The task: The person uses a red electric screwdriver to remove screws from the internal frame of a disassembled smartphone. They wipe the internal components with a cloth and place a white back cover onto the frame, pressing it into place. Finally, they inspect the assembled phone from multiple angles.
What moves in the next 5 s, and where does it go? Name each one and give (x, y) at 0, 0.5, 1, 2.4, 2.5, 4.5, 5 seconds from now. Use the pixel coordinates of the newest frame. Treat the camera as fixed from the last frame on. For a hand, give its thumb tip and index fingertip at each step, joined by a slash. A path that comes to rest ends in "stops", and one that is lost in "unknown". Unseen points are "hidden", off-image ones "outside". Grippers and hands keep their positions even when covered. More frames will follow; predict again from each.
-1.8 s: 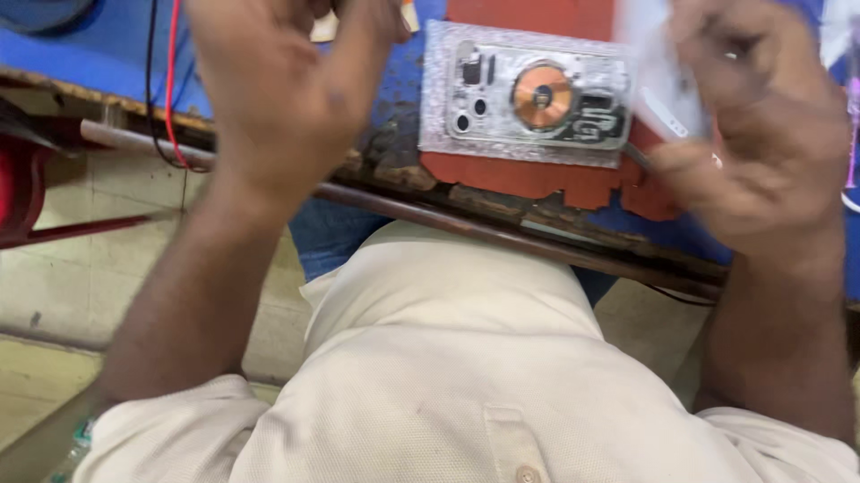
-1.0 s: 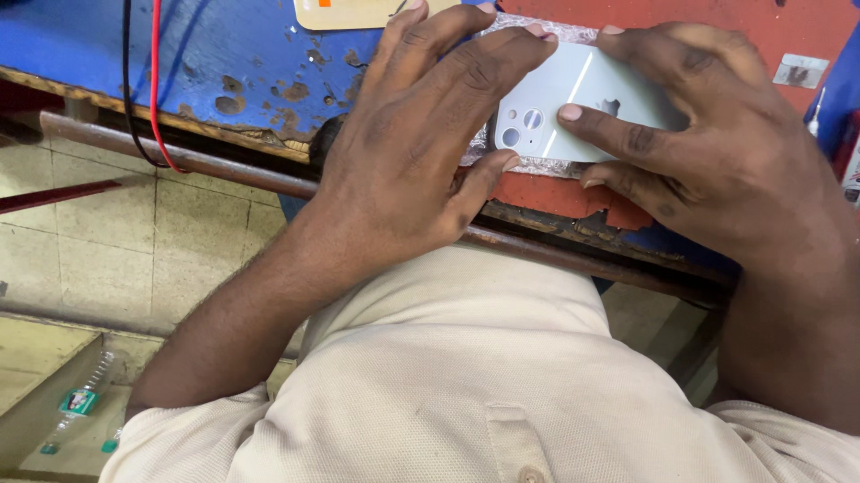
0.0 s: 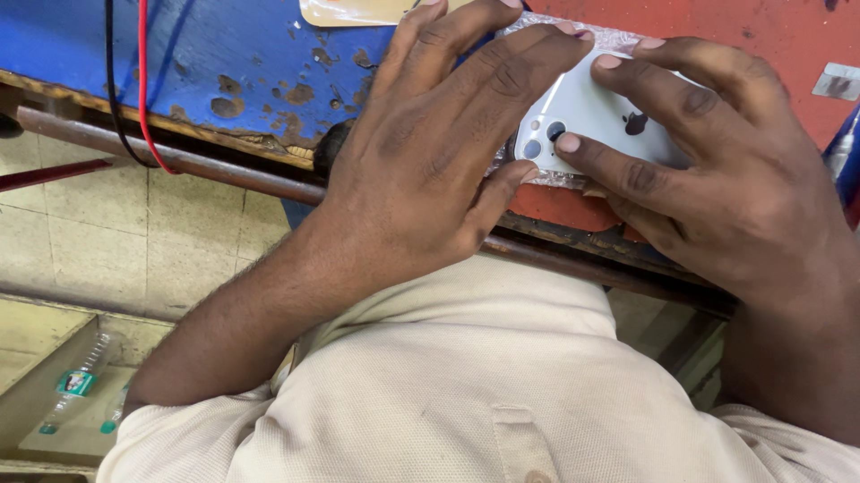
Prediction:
white phone back cover with green-edged underside: (613, 117) (606, 118) (608, 120) (630, 113) (628, 114) hidden (810, 123)
left hand: (528, 165)/(572, 49) (528, 167)/(572, 46) (524, 169)/(570, 47) (517, 172)/(567, 52) (517, 174)/(562, 52) (505, 125)/(506, 107) (503, 113)/(511, 111)
right hand: (583, 175)/(563, 145) (563, 168)/(550, 133) (574, 195)/(565, 136) (627, 168)/(692, 38) (629, 163)/(705, 39) unknown

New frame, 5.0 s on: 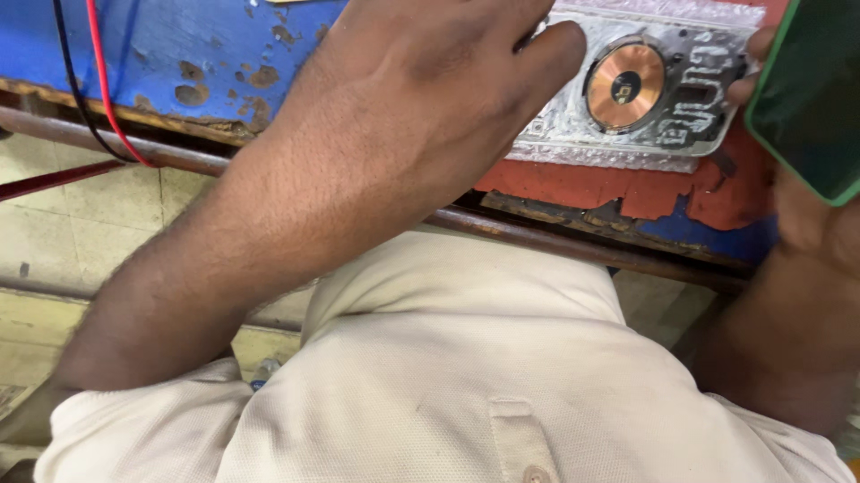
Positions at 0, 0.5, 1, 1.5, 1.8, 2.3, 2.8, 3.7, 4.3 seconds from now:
white phone back cover with green-edged underside: (817, 87) outside (843, 51) (735, 77) (680, 90) (631, 94) stops
left hand: (487, 83)/(496, 81) (501, 92)/(489, 71) (522, 71)/(523, 34) outside outside/(435, 15) (496, 122)/(524, 42) (512, 151)/(535, 45) (511, 148)/(539, 48) (513, 144)/(552, 37)
right hand: outside/(800, 56) outside/(842, 70) outside/(831, 46) outside/(676, 59) (708, 213)/(698, 124) (643, 178)/(612, 126) (643, 179)/(612, 124) (635, 182)/(605, 130) (651, 165)/(604, 143)

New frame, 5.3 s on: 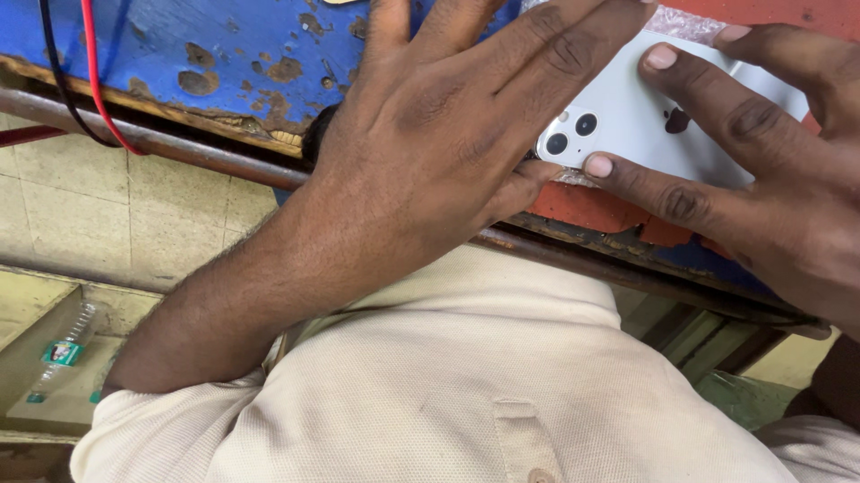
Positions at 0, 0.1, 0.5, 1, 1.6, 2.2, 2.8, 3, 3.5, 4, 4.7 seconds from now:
left hand: (554, 173)/(636, 5) (547, 172)/(630, 10) (534, 164)/(622, 13) (534, 163)/(634, 8) (549, 170)/(633, 2) (536, 173)/(623, 17) (545, 168)/(632, 13) (542, 177)/(631, 15) (554, 193)/(626, 20) (558, 183)/(605, 38) (571, 165)/(562, 69)
right hand: (655, 203)/(600, 159) (657, 203)/(601, 160) (654, 201)/(599, 163) (650, 193)/(600, 166) (650, 191)/(606, 161) (617, 206)/(599, 167) (585, 209)/(589, 155) (601, 202)/(641, 110) (611, 194)/(665, 74) (615, 185)/(677, 75) (645, 182)/(614, 149)

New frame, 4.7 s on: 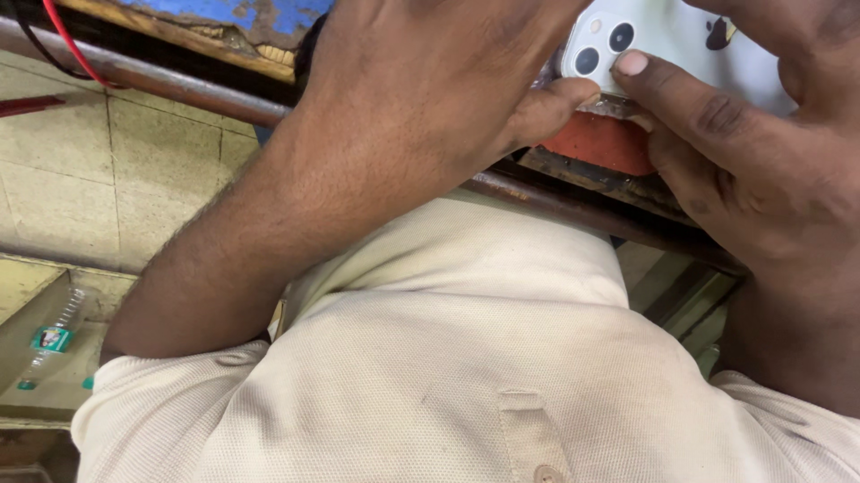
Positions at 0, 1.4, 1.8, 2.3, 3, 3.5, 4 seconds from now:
white phone back cover with green-edged underside: (699, 38) (688, 22) (676, 17) (666, 12) (676, 1) (673, 22) (672, 26)
left hand: (585, 102)/outside (550, 81)/outside (531, 76)/outside (503, 76)/outside (498, 75)/outside (521, 71)/outside (532, 65)/outside
right hand: (666, 120)/(633, 80) (681, 107)/(726, 33) (693, 121)/(738, 42) (710, 117)/(768, 55) (731, 107)/(767, 64) (710, 105)/(740, 80) (685, 99)/(670, 74)

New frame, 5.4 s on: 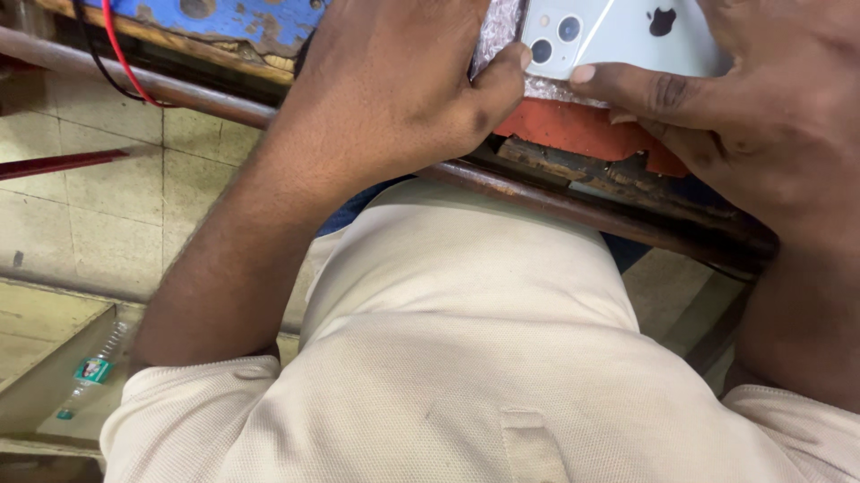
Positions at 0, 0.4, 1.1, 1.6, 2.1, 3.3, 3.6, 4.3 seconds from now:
white phone back cover with green-edged underside: (632, 27) (650, 31) (720, 28) (744, 20) (751, 7) (691, 53) (670, 29) outside
smartphone body with copper charging coil: hidden hidden (730, 3) (751, 2) outside (698, 33) (678, 10) outside
left hand: (500, 66)/(476, 28) (504, 58)/outside outside outside outside outside (693, 27)/outside outside
right hand: (618, 107)/(591, 69) (610, 121)/(589, 75) (668, 106)/outside outside outside unknown

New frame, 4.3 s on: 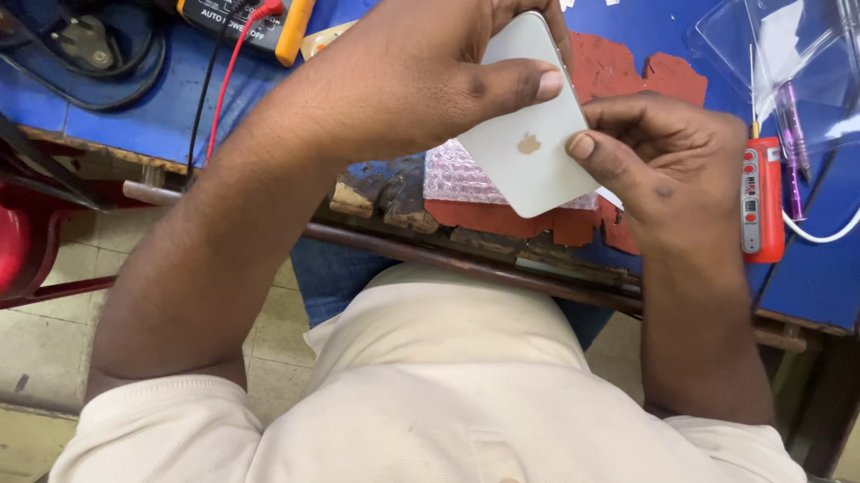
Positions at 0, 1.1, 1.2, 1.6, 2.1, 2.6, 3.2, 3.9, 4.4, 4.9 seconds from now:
white phone back cover with green-edged underside: (521, 123) (556, 144) (555, 145) (558, 148) (567, 141) (567, 148) (572, 137) (566, 147) (562, 151) (572, 154)
smartphone body with copper charging coil: (527, 121) (557, 138) (556, 139) (559, 142) (572, 129) (573, 138) (573, 126) (566, 141) (562, 145) (572, 150)
left hand: (556, 81)/(556, 45) (523, 102)/(534, 80) (513, 110)/(526, 82) (527, 111)/(529, 90) (535, 124)/(536, 94) (537, 131)/(539, 98) (583, 98)/(567, 89) (548, 88)/(548, 78) (543, 86)/(541, 83) (525, 109)/(545, 57)
right hand: (577, 141)/(579, 123) (637, 106)/(639, 68) (628, 103)/(629, 82) (625, 108)/(635, 91) (642, 132)/(660, 85) (635, 135)/(651, 112) (635, 110)/(633, 98) (659, 89)/(653, 83) (661, 93)/(645, 95) (670, 96)/(651, 99)

